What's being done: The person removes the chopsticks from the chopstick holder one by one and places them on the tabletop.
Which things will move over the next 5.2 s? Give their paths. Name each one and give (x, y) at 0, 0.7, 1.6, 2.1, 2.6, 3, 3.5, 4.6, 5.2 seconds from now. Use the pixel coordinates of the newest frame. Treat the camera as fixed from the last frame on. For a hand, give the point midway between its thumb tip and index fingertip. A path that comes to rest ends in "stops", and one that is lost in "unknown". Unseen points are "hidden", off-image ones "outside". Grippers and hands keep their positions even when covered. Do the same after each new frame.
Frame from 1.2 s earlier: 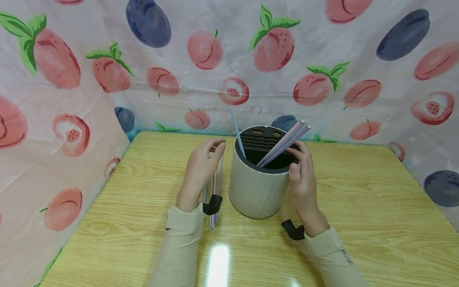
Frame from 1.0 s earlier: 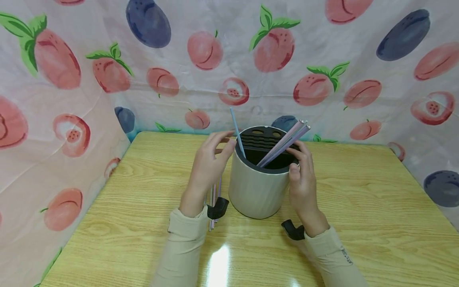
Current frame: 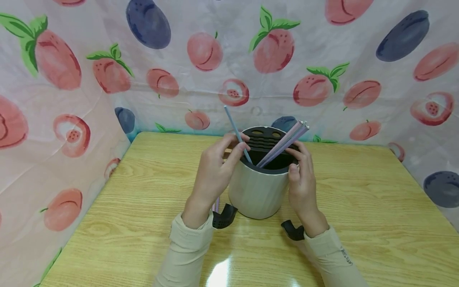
blue chopstick: (239, 136) (204, 134) (188, 134) (204, 163) (208, 191) stops
pink chopstick: (281, 142) (281, 142) (281, 142) (281, 142) (281, 142) (281, 142) (281, 142) (281, 142) (284, 153)
left hand: (248, 144) (214, 131) (192, 125) (207, 152) (213, 170) (221, 160) (237, 144) (274, 156) (275, 165)

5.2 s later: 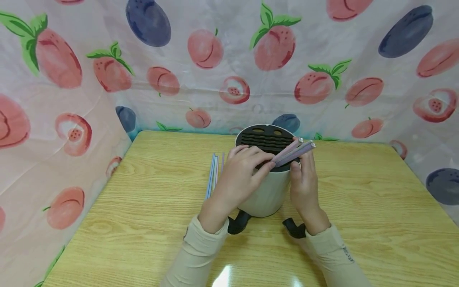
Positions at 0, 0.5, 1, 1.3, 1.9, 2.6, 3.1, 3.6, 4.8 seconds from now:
pink chopstick: (285, 151) (272, 142) (247, 139) (231, 135) (188, 129) (203, 150) (204, 171) (207, 189) hidden
left hand: (276, 162) (269, 154) (255, 146) (239, 140) (199, 130) (208, 138) (208, 156) (212, 172) (247, 144)

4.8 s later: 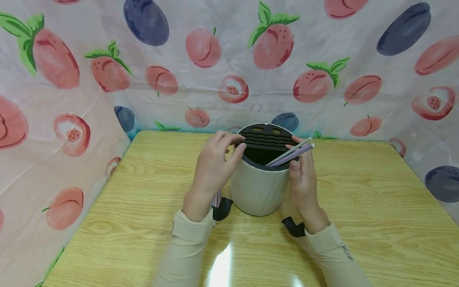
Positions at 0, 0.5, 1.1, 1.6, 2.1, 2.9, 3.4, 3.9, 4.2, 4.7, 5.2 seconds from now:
pale green chopstick: (289, 152) (289, 152) (279, 147) (260, 142) (251, 141) (181, 132) (210, 134) (225, 151) (227, 158) (223, 173) (220, 188)
left hand: (246, 143) (281, 161) (271, 160) (265, 154) (260, 148) (191, 124) (214, 126) (229, 141) (231, 149) (226, 160) (222, 170)

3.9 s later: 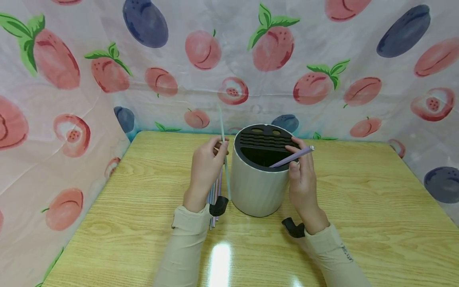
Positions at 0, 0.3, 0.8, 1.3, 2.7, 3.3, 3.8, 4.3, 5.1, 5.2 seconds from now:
pale green chopstick: (224, 152) (226, 160) (222, 174) (220, 189) stops
purple chopstick: (291, 158) (291, 158) (291, 158) (291, 158) (291, 158) (291, 158) (291, 158) (288, 157) (235, 135) (227, 132)
left hand: (229, 142) (231, 150) (226, 161) (222, 171) (241, 142) (265, 153) (276, 162) (276, 170) (246, 144) (238, 140)

